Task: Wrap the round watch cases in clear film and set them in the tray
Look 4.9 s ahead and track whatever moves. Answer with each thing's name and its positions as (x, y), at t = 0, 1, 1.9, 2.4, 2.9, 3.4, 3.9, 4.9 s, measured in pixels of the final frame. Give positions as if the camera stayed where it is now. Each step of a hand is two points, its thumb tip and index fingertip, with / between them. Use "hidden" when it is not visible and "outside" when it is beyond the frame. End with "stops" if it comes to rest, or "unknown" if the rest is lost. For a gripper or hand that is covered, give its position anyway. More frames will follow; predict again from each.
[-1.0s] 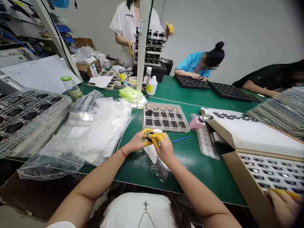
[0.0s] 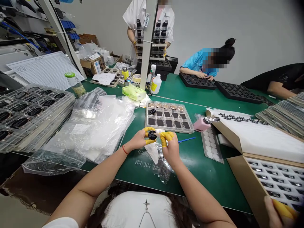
round black-faced watch case: (152, 135) (152, 135) (152, 133) (159, 112) stops
round black-faced watch case: (152, 104) (152, 104) (152, 104) (152, 104) (151, 104) (150, 106) (152, 134) (149, 130)
small white wiping cloth: hidden hidden hidden (154, 133) (154, 133) (154, 133) (157, 132) (162, 129)
left hand: (156, 142)/(155, 131) (156, 141)/(156, 131) (155, 139)/(155, 127) (151, 131)/(150, 124) (153, 132)/(152, 127) (149, 127)/(149, 123) (155, 140)/(154, 124) (153, 137)/(151, 126)
right hand: (161, 137)/(157, 135) (160, 134)/(154, 131) (154, 133)/(153, 124) (160, 109)/(158, 109) (150, 104)/(152, 103) (150, 109)/(149, 107) (155, 133)/(153, 128) (167, 128)/(165, 128)

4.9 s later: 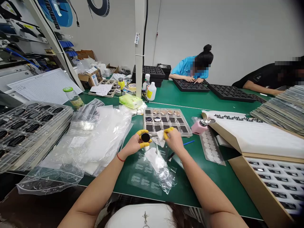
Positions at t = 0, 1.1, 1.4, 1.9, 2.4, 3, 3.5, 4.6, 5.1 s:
round black-faced watch case: (145, 137) (145, 136) (145, 138) (145, 136) (147, 139) (142, 134) (138, 132) (142, 135) (150, 143)
small white wiping cloth: (160, 136) (148, 138) (147, 135) (159, 141) stops
crumpled white wiping cloth: (161, 143) hidden hidden hidden hidden (169, 131) stops
left hand: (150, 144)/(148, 133) (150, 143)/(149, 133) (151, 144)/(150, 134) (151, 142)/(148, 132) (152, 145)/(151, 134) (148, 138)/(143, 129) (144, 136)/(137, 127) (147, 139)/(143, 129) (154, 148)/(153, 136)
right hand: (165, 134)/(162, 134) (149, 140)/(145, 140) (148, 138)/(144, 138) (166, 132)/(164, 131) (151, 137)/(149, 136) (170, 132)/(169, 128) (162, 140)/(162, 130) (165, 136)/(165, 136) (154, 137)/(155, 140)

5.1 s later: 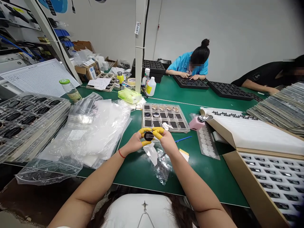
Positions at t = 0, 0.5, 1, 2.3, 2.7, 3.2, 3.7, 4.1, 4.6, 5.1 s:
round black-faced watch case: (149, 136) (149, 136) (149, 136) (150, 137) (152, 141) stops
left hand: (152, 142)/(152, 131) (152, 143)/(152, 131) (152, 143)/(152, 131) (152, 143)/(151, 132) (156, 148)/(155, 137) stops
right hand: (153, 132)/(153, 134) (151, 133)/(151, 134) (152, 133)/(151, 134) (182, 154)/(184, 152) (186, 159)/(188, 157) (160, 147)/(157, 145) (158, 149)/(153, 144) (161, 139)/(156, 137) (162, 148)/(152, 145) (162, 151)/(157, 148)

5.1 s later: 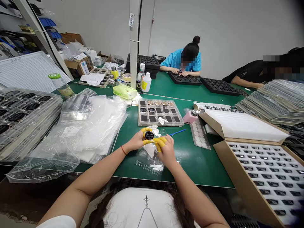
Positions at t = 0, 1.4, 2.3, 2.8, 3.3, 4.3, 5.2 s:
round black-faced watch case: (149, 136) (144, 102) stops
round black-faced watch case: (151, 103) (151, 101) (154, 138) (151, 136) (151, 135) (150, 133) (147, 132)
small white wiping cloth: (155, 130) (155, 130) (155, 130) (155, 130) (153, 129) (160, 128) (148, 134)
left hand: (152, 142)/(152, 132) (149, 130)/(147, 127) (159, 146)/(156, 133) (156, 142)/(152, 131) unknown
right hand: (158, 143)/(153, 140) (150, 100)/(153, 99) (152, 136)/(155, 137) (180, 149)/(178, 146) (155, 127)/(157, 126) (158, 129)/(159, 130) (149, 134)/(146, 135)

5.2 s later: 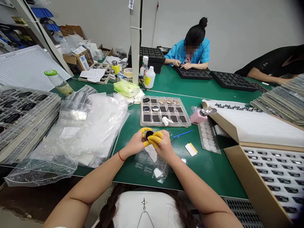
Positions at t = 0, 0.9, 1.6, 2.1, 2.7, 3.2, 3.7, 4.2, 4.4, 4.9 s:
small white wiping cloth: (151, 137) (159, 130) stops
right hand: (151, 138)/(148, 138) (161, 133)/(161, 134) (158, 132)/(158, 129) (153, 133)/(153, 135) (154, 133)/(153, 135) (154, 133)/(154, 135) (180, 137)/(180, 134) (175, 142)/(171, 139) (155, 139)/(151, 137) (157, 137)/(154, 134)

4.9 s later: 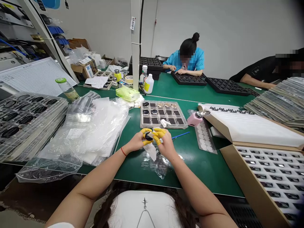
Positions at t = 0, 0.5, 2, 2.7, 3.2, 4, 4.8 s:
round black-faced watch case: (149, 136) (149, 137) (153, 103) stops
round black-faced watch case: (161, 104) (161, 104) (161, 104) (161, 104) (159, 104) (152, 141) (150, 139)
left hand: (153, 142)/(152, 132) (152, 142)/(153, 133) (147, 132)/(147, 126) (149, 133)/(149, 127) (149, 132)/(149, 129) (157, 148)/(157, 136) (154, 146)/(154, 136)
right hand: (156, 136)/(153, 134) (155, 139)/(150, 137) (154, 99)/(156, 99) (160, 105)/(162, 103) (157, 105)/(158, 104) (154, 141)/(152, 140) (160, 132)/(159, 130)

